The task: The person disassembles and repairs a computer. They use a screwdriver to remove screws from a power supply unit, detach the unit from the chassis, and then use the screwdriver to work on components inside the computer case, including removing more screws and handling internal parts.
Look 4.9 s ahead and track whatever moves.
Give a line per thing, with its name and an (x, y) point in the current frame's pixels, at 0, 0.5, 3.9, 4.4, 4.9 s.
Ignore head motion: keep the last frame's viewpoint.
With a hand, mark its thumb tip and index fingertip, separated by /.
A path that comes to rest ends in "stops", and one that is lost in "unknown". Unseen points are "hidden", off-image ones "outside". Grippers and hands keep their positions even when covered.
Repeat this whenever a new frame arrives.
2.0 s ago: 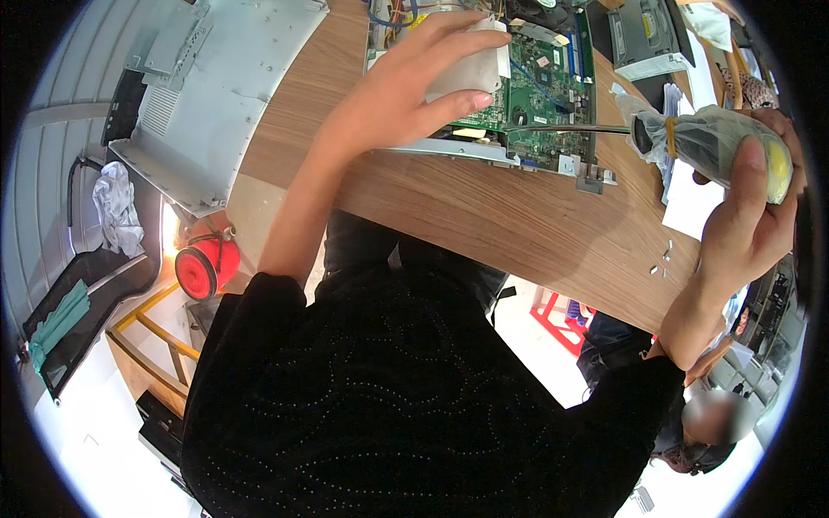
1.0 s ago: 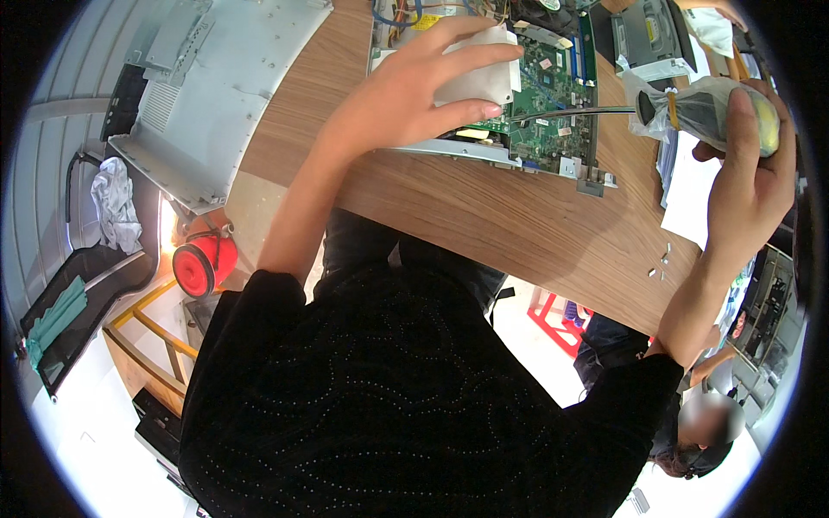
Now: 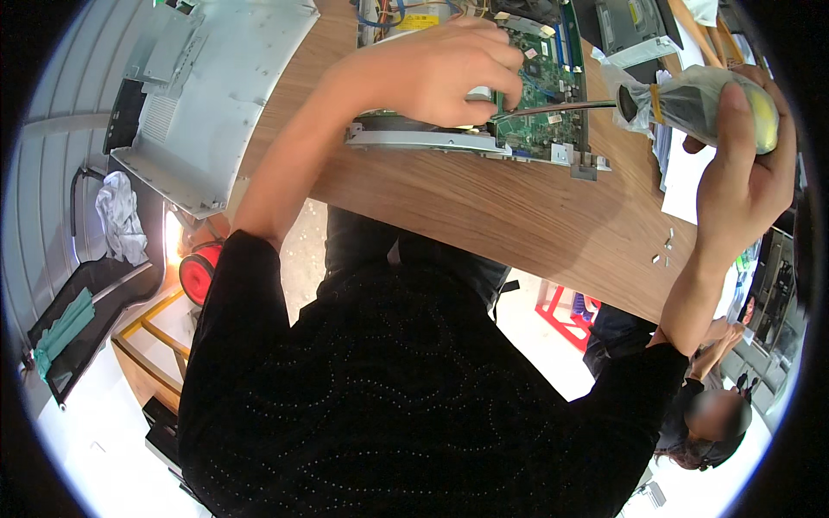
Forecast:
plastic-wrapped electric screwdriver: (679, 104) (675, 98) (603, 109) (664, 112) (715, 138)
small white paper sheet: (386, 65) (386, 65) (464, 134) (369, 122) (496, 121)
left hand: (495, 107)/(510, 100) (497, 120)/(491, 111) (525, 91)/(538, 75) (540, 113)/(538, 76) (487, 119)/(508, 96)
right hand: (725, 93)/(731, 68) (714, 92)/(722, 64) (486, 46)/outside (642, 108)/(676, 77) unknown

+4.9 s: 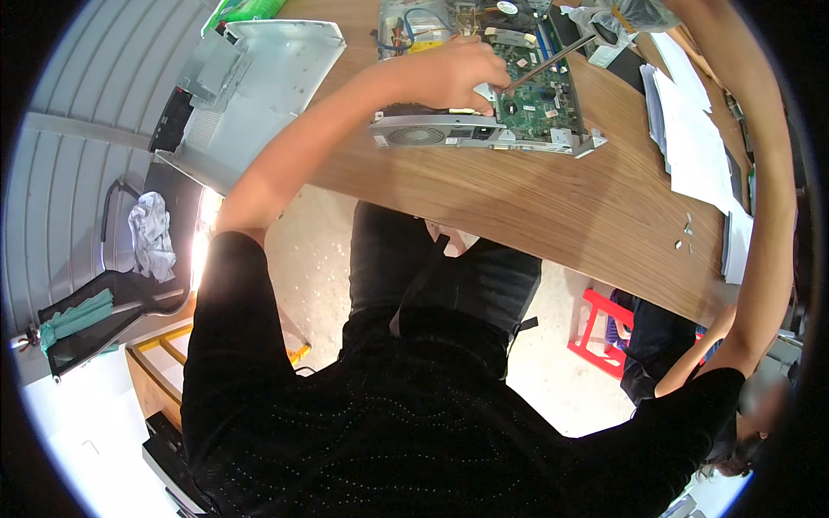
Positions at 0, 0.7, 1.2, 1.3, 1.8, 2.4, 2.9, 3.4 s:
plastic-wrapped electric screwdriver: (626, 17) (679, 91) (642, 44) (624, 5) outside outside outside outside
small white paper sheet: (484, 91) (435, 75) stops
small metal screw: hidden (511, 184) (504, 166) stops
left hand: (487, 115)/(502, 93) (503, 187)/(508, 168) (475, 53)/(476, 42) (475, 51)/(476, 42) (466, 29)/(479, 29) (473, 67)/(478, 54) (487, 57)/(487, 52) (486, 57)/(486, 50)
right hand: outside (690, 54)/(702, 44) (676, 14)/(666, 2) outside outside outside outside outside

